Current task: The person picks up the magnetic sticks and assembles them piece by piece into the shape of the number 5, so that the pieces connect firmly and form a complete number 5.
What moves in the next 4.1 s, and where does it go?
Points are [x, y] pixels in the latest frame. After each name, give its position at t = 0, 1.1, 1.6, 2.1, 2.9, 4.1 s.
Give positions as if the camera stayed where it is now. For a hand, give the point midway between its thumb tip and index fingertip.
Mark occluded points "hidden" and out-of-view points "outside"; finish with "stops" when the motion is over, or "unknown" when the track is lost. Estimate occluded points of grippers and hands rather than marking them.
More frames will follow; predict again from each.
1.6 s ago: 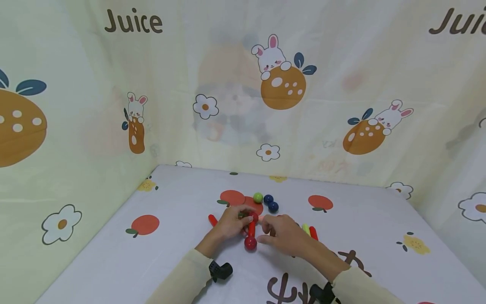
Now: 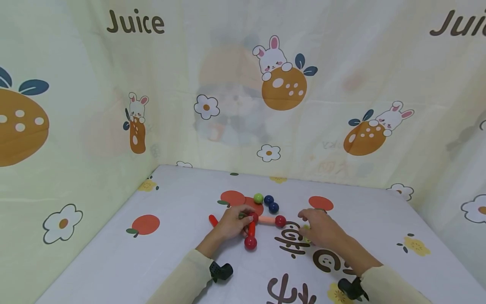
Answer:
yellow-green magnetic stick: [307, 230] [299, 236] [294, 239] [283, 234] [268, 244] [266, 244]
right hand: [305, 222] [302, 235] [297, 241] [287, 235] [271, 244] [273, 228]

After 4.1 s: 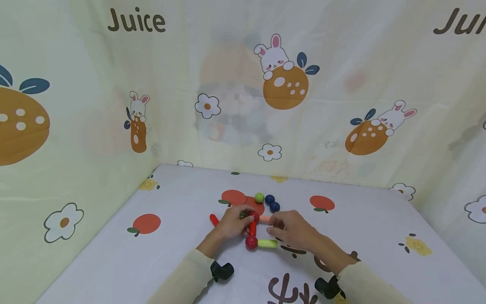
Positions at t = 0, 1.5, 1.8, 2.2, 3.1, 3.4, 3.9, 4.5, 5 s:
dark blue magnetic ball: [275, 206] [275, 207] [275, 206] [277, 205] [286, 209] [286, 214] [286, 226] [284, 239] [283, 244]
right hand: [274, 227] [278, 204] [278, 205] [279, 204] [287, 208] [287, 213] [286, 226] [285, 238] [284, 244]

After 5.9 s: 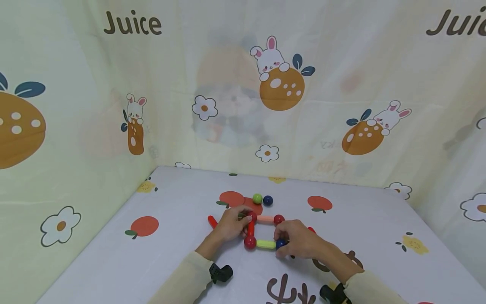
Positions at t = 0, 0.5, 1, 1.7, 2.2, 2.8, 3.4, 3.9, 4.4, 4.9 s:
red magnetic stick: [311, 231] [311, 231] [311, 231] [311, 231] [311, 231] [311, 231] [310, 232] [305, 241] [296, 254] [288, 260]
right hand: [281, 244] [281, 244] [281, 242] [283, 234] [296, 224] [313, 224] [316, 232] [308, 235] [298, 245] [291, 250]

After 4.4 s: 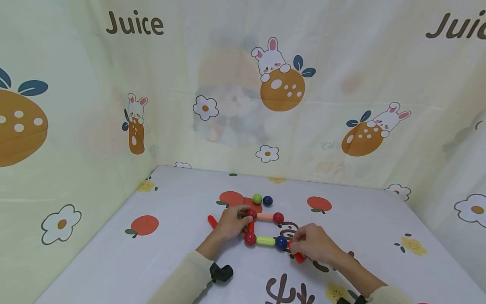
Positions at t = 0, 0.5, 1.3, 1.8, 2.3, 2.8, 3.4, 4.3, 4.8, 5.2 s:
red magnetic stick: [296, 253] [288, 259] stops
left hand: [260, 211] [260, 211] [261, 210] [261, 210] [256, 205] [245, 200] [228, 213] [247, 202] [268, 195] [269, 197]
right hand: [298, 245] [290, 250] [288, 240] stops

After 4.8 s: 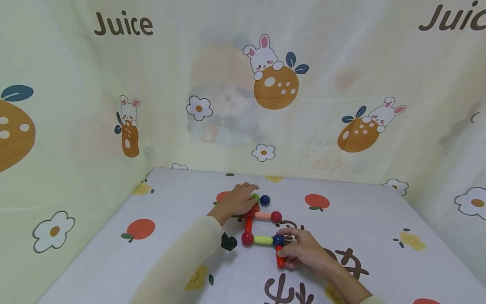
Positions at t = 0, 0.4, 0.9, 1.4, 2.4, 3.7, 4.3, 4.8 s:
light green magnetic ball: [255, 198] [255, 198] [255, 198] [256, 197] [248, 195] [266, 236] [272, 260] [277, 269]
left hand: [265, 194] [266, 197] [265, 197] [267, 197] [260, 194] [277, 235] [281, 258] [286, 269]

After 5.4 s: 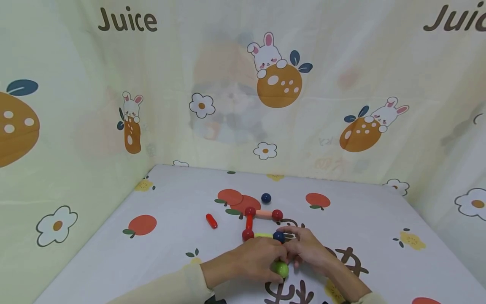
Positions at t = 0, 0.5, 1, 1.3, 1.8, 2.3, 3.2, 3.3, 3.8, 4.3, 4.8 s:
red magnetic stick: [211, 221] [211, 221] [211, 221] [211, 221] [211, 221] [213, 223] [216, 226] [221, 230] [245, 254] [259, 266] [263, 270]
left hand: [291, 268] [286, 266] [274, 245] [268, 233] [253, 226] [228, 221] [229, 226] [234, 229] [257, 252] [270, 264] [273, 268]

